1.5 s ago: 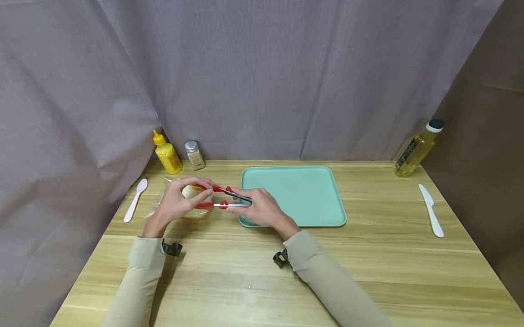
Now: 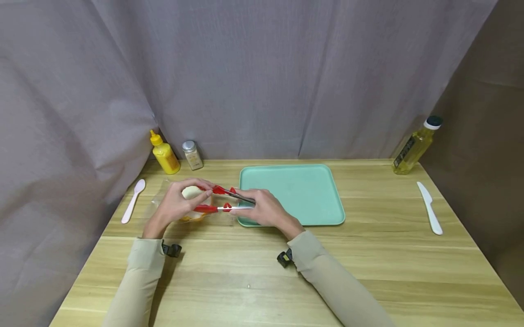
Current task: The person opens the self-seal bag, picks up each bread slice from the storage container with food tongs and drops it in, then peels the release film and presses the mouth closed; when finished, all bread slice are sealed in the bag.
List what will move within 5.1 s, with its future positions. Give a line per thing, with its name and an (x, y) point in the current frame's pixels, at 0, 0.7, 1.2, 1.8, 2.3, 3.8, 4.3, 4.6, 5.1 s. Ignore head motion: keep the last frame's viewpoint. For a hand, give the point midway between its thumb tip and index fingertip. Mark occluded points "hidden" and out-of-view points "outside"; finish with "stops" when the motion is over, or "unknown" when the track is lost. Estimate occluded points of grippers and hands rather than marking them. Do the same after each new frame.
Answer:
red-tipped metal food tongs: (231, 200) (268, 203) (311, 196) (365, 189) (380, 193) (375, 198) stops
left hand: (221, 193) (223, 189) (220, 184) (215, 179) (213, 184) (223, 191) (223, 189) (225, 190) (227, 166)
right hand: (242, 201) (279, 203) (322, 198) (376, 191) (389, 192) (387, 196) (373, 175) (345, 173) (283, 171)

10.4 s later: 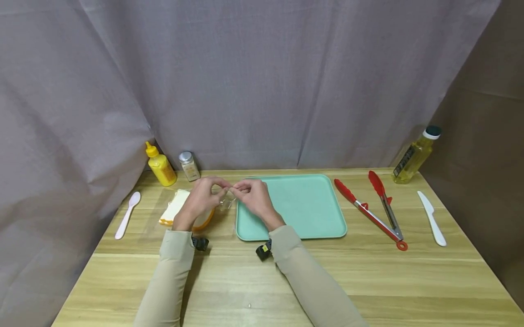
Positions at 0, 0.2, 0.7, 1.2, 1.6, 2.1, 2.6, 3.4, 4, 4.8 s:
thin clear release film strip: hidden hidden hidden hidden hidden hidden (232, 193) (243, 208) (247, 223) (260, 242)
right hand: (241, 189) (241, 190) (243, 191) (242, 193) (245, 190) (241, 189) (242, 193) (257, 210) (271, 222) (299, 234)

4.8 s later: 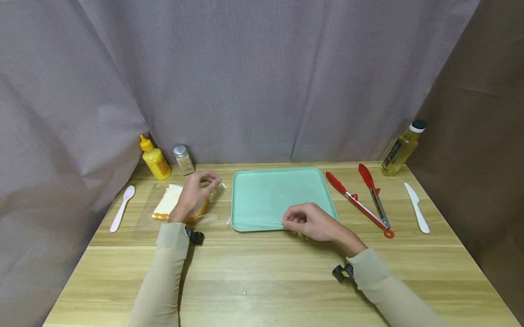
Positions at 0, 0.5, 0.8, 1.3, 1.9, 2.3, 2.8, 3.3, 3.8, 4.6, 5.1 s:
clear self-seal bag with bread slices: (183, 203) (183, 205) (183, 205) (183, 205) (182, 204) (183, 204) (184, 204) (187, 203) (200, 206) (272, 188) (275, 190)
thin clear release film strip: (255, 223) (269, 227) (275, 229) (296, 239) (301, 240) stops
left hand: (230, 180) (230, 181) (230, 181) (231, 181) (223, 170) (221, 172) (222, 179) (212, 173) (204, 159) (243, 152) (245, 154)
right hand: (292, 225) (306, 228) (312, 233) (334, 240) (317, 230) (254, 242) (217, 226) (221, 218) (243, 190) (321, 162) (326, 158)

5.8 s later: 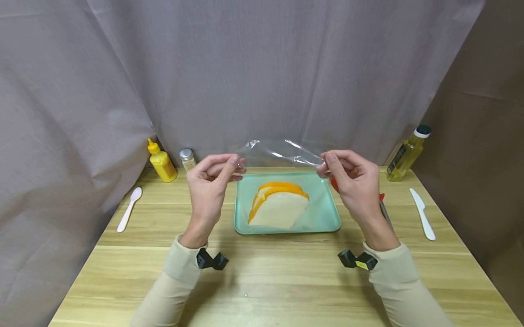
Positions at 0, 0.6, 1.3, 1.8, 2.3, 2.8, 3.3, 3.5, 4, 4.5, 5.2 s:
clear self-seal bag with bread slices: (279, 198) (279, 199) (281, 200) (280, 201) (280, 203) (280, 201) (280, 201) (280, 201) (280, 202) (279, 195) (256, 198)
left hand: (247, 159) (245, 158) (241, 164) (239, 169) (238, 169) (243, 166) (249, 171) (248, 171) (248, 171) (247, 164) (243, 160)
right hand: (333, 158) (335, 163) (340, 163) (342, 166) (341, 166) (337, 168) (335, 169) (335, 169) (336, 171) (335, 164) (309, 173)

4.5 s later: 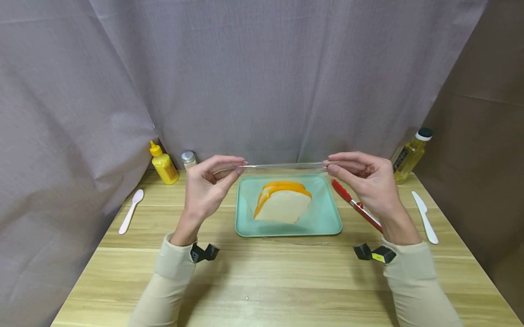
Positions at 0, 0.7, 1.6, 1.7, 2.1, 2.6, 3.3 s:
clear self-seal bag with bread slices: (283, 198) (261, 201) (237, 201) (233, 202) (214, 207) (199, 206) (199, 215)
left hand: (251, 167) (248, 163) (212, 163) (205, 166) (183, 171) (177, 165) (191, 176)
right hand: (339, 167) (312, 176) (281, 175) (274, 174) (253, 178) (234, 177) (238, 185)

